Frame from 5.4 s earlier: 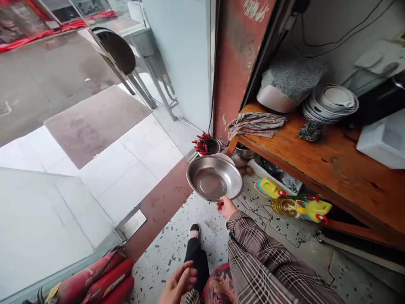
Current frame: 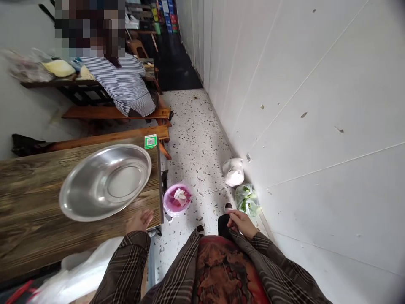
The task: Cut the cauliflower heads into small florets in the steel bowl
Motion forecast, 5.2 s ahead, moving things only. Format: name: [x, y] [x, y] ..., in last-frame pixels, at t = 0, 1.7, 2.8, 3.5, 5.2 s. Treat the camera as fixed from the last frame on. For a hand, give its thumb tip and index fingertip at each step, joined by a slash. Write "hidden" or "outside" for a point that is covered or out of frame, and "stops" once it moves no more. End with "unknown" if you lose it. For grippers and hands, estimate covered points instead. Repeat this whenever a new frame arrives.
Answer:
white plastic bag of cauliflower heads: [234, 172] [234, 171] [209, 176] [195, 157] [131, 125]
left hand: [144, 212]/[144, 211] [226, 191]/[223, 194] [224, 163]/[225, 169] [212, 126]/[213, 127] [21, 52]/[39, 65]
right hand: [229, 213]/[226, 214] [240, 164]/[241, 165] [215, 160]/[224, 168] [206, 118]/[207, 122] [64, 12]/[63, 20]

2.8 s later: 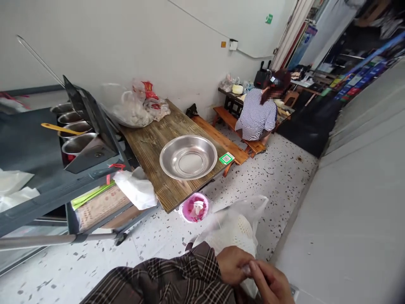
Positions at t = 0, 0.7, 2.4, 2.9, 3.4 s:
white plastic bag of cauliflower heads: [232, 232] [242, 200] [233, 136] [194, 105] [174, 133]
left hand: [256, 273]/[249, 279] [290, 218]/[289, 218] [231, 79]/[231, 87] [178, 54]/[180, 65] [166, 103]/[162, 107]
right hand: [249, 264]/[248, 282] [292, 204]/[289, 207] [272, 68]/[267, 71] [219, 44]/[213, 54] [189, 90]/[191, 94]

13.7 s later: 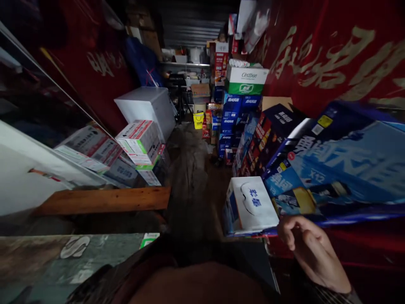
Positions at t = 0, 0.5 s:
right hand: [301, 232]/[283, 228] [216, 132]/[213, 136]

